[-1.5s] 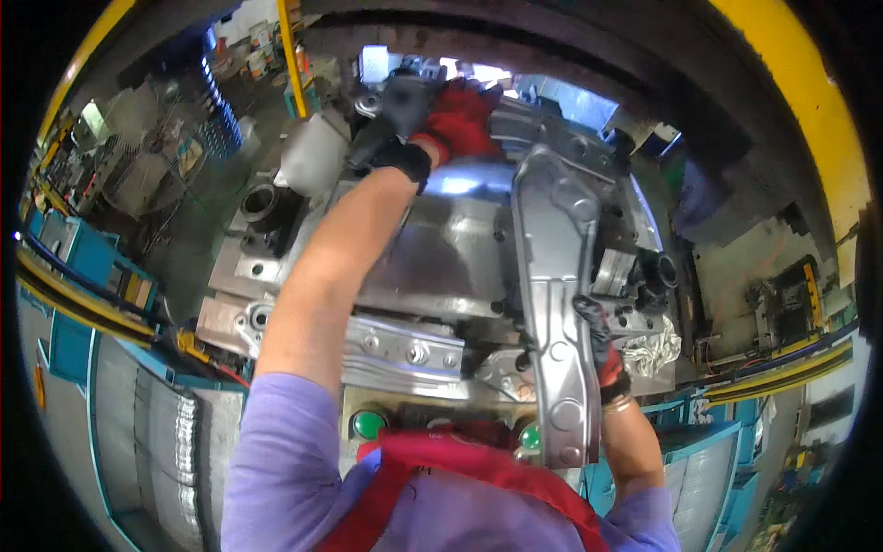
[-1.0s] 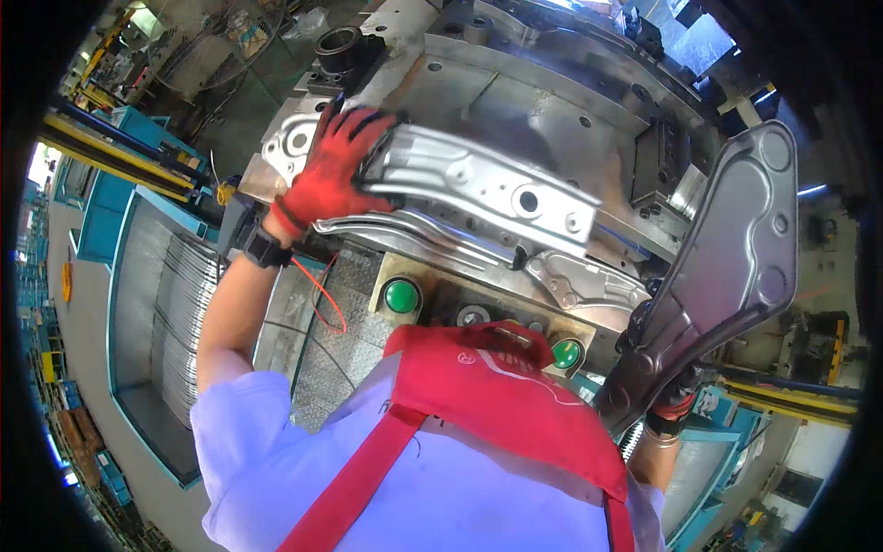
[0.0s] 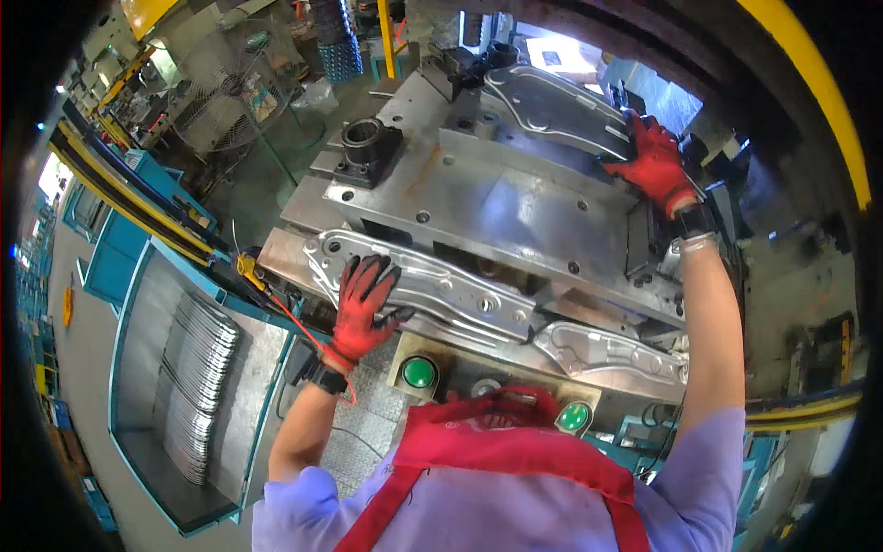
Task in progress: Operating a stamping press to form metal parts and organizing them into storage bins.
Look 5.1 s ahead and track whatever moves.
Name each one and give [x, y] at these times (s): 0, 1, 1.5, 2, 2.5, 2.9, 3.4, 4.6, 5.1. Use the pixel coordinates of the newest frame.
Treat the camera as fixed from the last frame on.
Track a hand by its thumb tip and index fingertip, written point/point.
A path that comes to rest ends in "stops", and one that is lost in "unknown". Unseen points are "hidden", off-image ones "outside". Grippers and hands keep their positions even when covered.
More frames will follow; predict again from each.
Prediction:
stamped metal bracket: [586, 121] [572, 115] [583, 125] [583, 125] [583, 125] [583, 125] [583, 125] [567, 120] [589, 118]
stamped metal bracket: [610, 353] [610, 353] [610, 353] [610, 353] [610, 353] [610, 353] [616, 358] [671, 238] [628, 245]
left hand: [401, 317]/[397, 274] [359, 333]/[331, 306] [415, 384]/[392, 360] [409, 382]/[389, 361] [413, 383]/[394, 360] [415, 375]/[403, 351] [404, 382]/[381, 366] [559, 147]/[561, 103] [578, 136]/[583, 89]
right hand: [609, 165]/[638, 110] [597, 153]/[605, 112] [590, 410]/[607, 399] [558, 419]/[585, 407] [562, 421]/[580, 410] [603, 398]/[621, 378] [607, 383]/[619, 340] [673, 202]/[637, 193] [638, 306]/[616, 296]

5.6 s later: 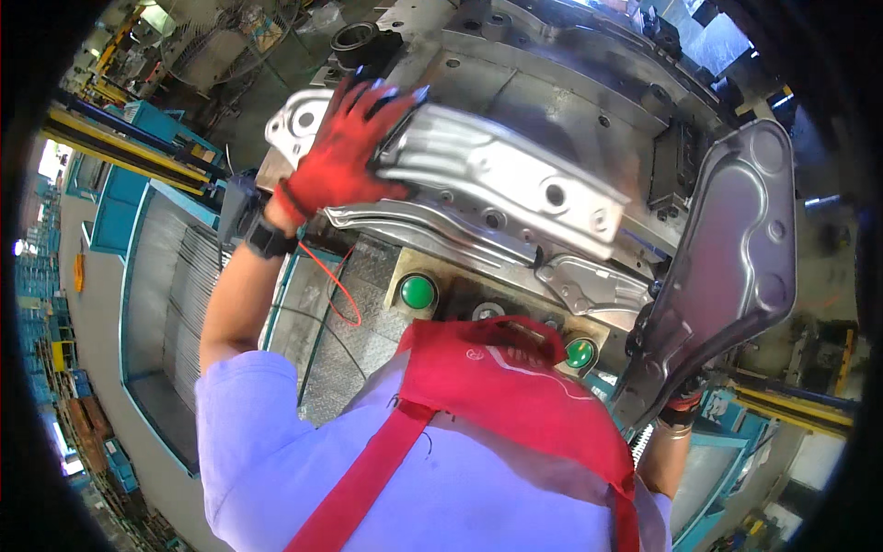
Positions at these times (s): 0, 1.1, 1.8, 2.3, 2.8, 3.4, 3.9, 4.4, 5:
stamped metal bracket: [448, 155] [419, 184] [427, 188] stops
stamped metal bracket: [711, 276] [610, 32] [593, 31] [590, 30] [614, 43] stops
stamped metal bracket: [600, 287] [600, 287] [600, 287] [600, 287] [600, 287] [600, 287] [600, 287] [600, 287] [636, 312]
left hand: [400, 185]/[422, 96] [387, 219]/[369, 184] [362, 248]/[344, 221] [354, 281]/[336, 255] [373, 283]/[359, 261] [409, 302]/[395, 284] [395, 294]/[386, 274] [411, 299]/[403, 276] [409, 303]/[386, 282]
right hand: [682, 349]/[680, 315] [644, 98]/[676, 33] [621, 68]/[622, 23] [626, 74]/[625, 25] [612, 84]/[624, 41] [560, 361]/[594, 360] [560, 351]/[590, 347] [569, 358]/[594, 344] [613, 327]/[622, 289]

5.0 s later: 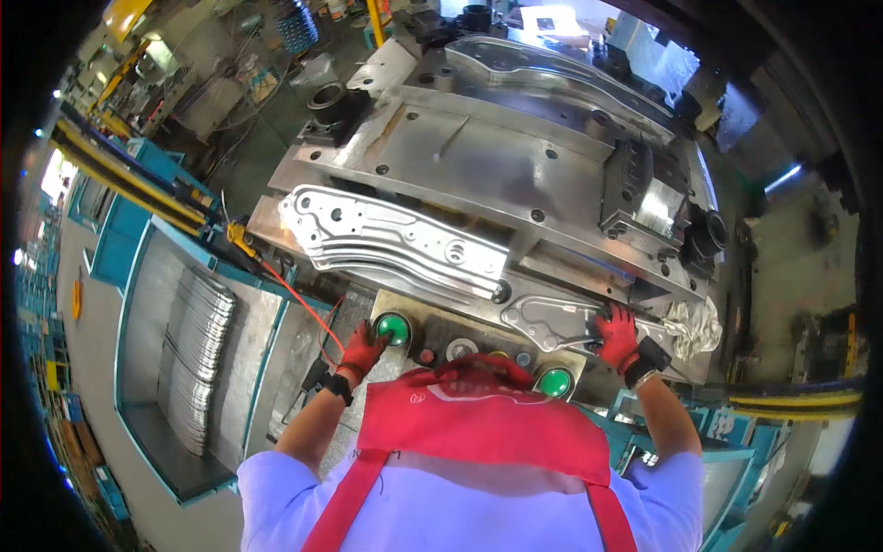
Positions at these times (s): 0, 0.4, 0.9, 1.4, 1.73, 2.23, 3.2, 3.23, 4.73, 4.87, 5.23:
stamped metal bracket: [559, 72] [559, 72] [559, 72] [559, 72] [555, 65] [574, 67] [392, 232] [392, 233] [398, 239] stops
stamped metal bracket: [582, 323] [582, 334] [591, 299] [624, 254] [664, 182] [574, 201] [603, 340] [600, 338] [561, 327] stops
thin metal rod tool: [453, 137] [453, 137] [453, 137] [453, 137] [453, 137] [453, 137] [453, 137] [453, 137] [444, 38] [446, 34] [456, 29]
left hand: [389, 343]/[368, 324] [381, 341]/[364, 330] [371, 336]/[365, 327] [395, 215]/[391, 177] [519, 97]/[522, 55] [548, 82]/[551, 36] [372, 260]/[373, 198] [373, 260]/[373, 197] [442, 35]/[431, 25] [445, 33]/[436, 24] [453, 25]/[446, 21]
right hand: [593, 355]/[599, 317] [587, 360]/[597, 310] [593, 340]/[618, 288] [650, 266]/[621, 250] [639, 123]/[602, 112] [588, 234]/[568, 221] [618, 413]/[627, 364] [614, 411]/[621, 361] [554, 384]/[572, 352] [552, 384]/[571, 354] [546, 386]/[564, 353]

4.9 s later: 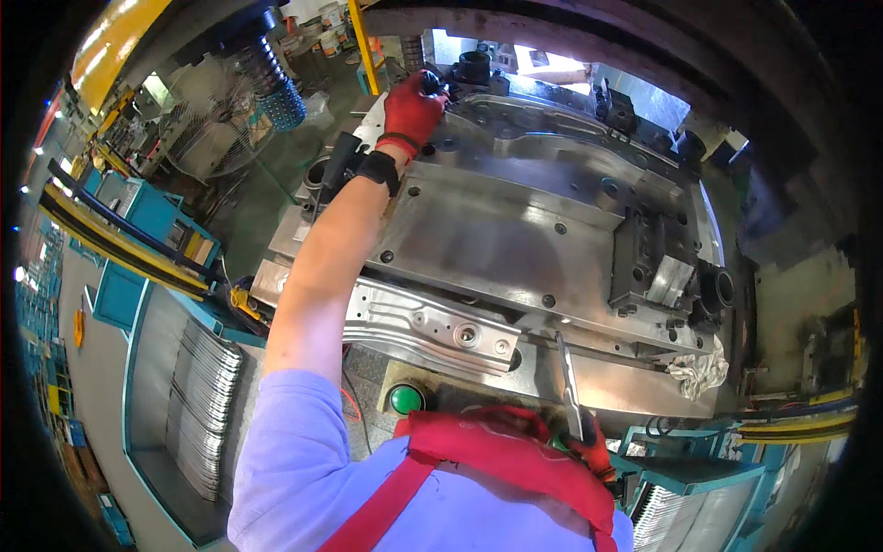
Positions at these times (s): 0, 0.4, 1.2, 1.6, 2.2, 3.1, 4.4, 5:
stamped metal bracket: [571, 393] [564, 396] [557, 399] [571, 403] [622, 311] [559, 112] [551, 132] [551, 132]
thin metal rod tool: [444, 94] [454, 86] [464, 92] [511, 152] [516, 248] [497, 217] stops
left hand: [444, 92]/[433, 82] [452, 83]/[443, 77] [459, 91]/[453, 82] [495, 167]/[493, 139] [478, 262]/[474, 243] [472, 263]/[462, 234] [388, 393]/[381, 377] [411, 402]/[399, 382]
right hand: [563, 440]/[581, 408] [557, 442]/[574, 408] [551, 449]/[573, 418] [559, 452]/[581, 413] [624, 400]/[669, 324] [587, 154]/[585, 83] [587, 402]/[599, 381] [565, 436]/[596, 422]

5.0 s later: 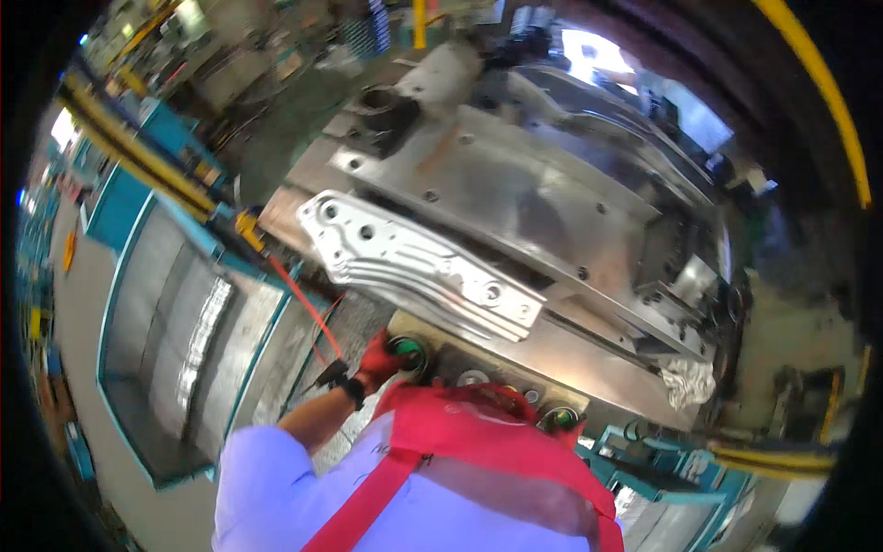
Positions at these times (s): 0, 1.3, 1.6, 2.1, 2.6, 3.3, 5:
stamped metal bracket: [421, 255] [415, 239] [415, 234] [621, 272] [639, 289] [708, 320] [412, 268]
stamped metal bracket: [607, 121] [607, 121] [607, 121] [607, 121] [629, 120] [579, 127] hidden
left hand: [407, 358]/[398, 335] [406, 314]/[397, 292] [402, 292]/[390, 273] [422, 284]/[420, 255] [611, 137]/[618, 93] [547, 143]/[585, 82] [342, 295]/[364, 274]
right hand: [550, 421]/[581, 413] [434, 291]/[447, 229] [431, 286]/[447, 223] [657, 279]/[635, 257] [651, 275]/[635, 256] [635, 415]/[638, 384] [454, 335]/[477, 267]

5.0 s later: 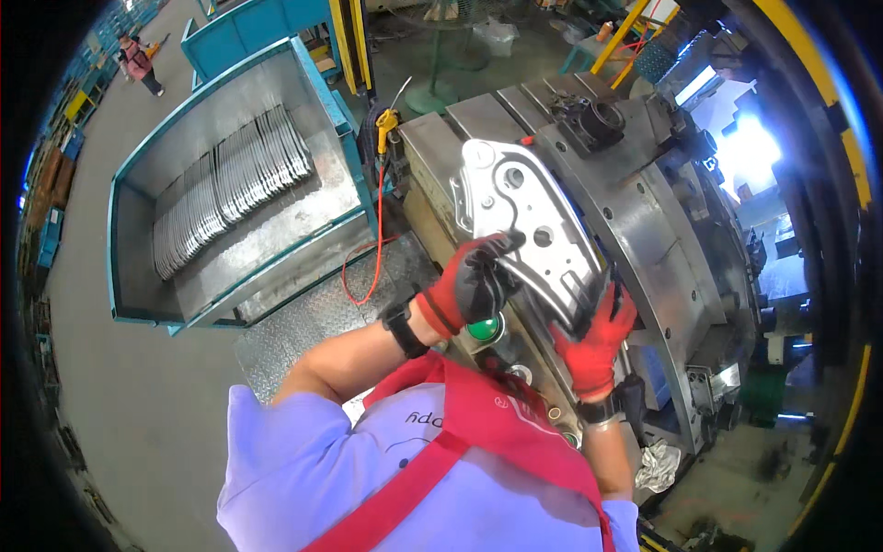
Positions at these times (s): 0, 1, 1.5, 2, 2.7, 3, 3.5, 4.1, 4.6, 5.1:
stamped metal bracket: [549, 255] [560, 340] [547, 247] [545, 219] [557, 219] [557, 219] [557, 219] [567, 234] [559, 244] [550, 249]
stack of stamped metal brackets: [524, 269] [524, 269] [524, 269] [524, 269] [524, 269] [524, 269] [524, 269] [545, 236] stops
left hand: [499, 243]/[517, 237] [524, 352]/[540, 344] [540, 285]/[553, 282] [541, 249]/[515, 258] [476, 325]/[470, 326] [488, 343]/[480, 345] [484, 264]/[466, 240] [514, 154]/[519, 147] [513, 161]/[520, 154] [502, 166]/[512, 157]
right hand: [554, 327]/[609, 284] [566, 406]/[587, 384] [579, 325]/[609, 285] [556, 297]/[585, 266] [571, 295]/[598, 262] [571, 294]/[601, 259] [581, 292]/[603, 262] [567, 313]/[600, 311] [595, 289]/[577, 271] [573, 264]/[562, 250]

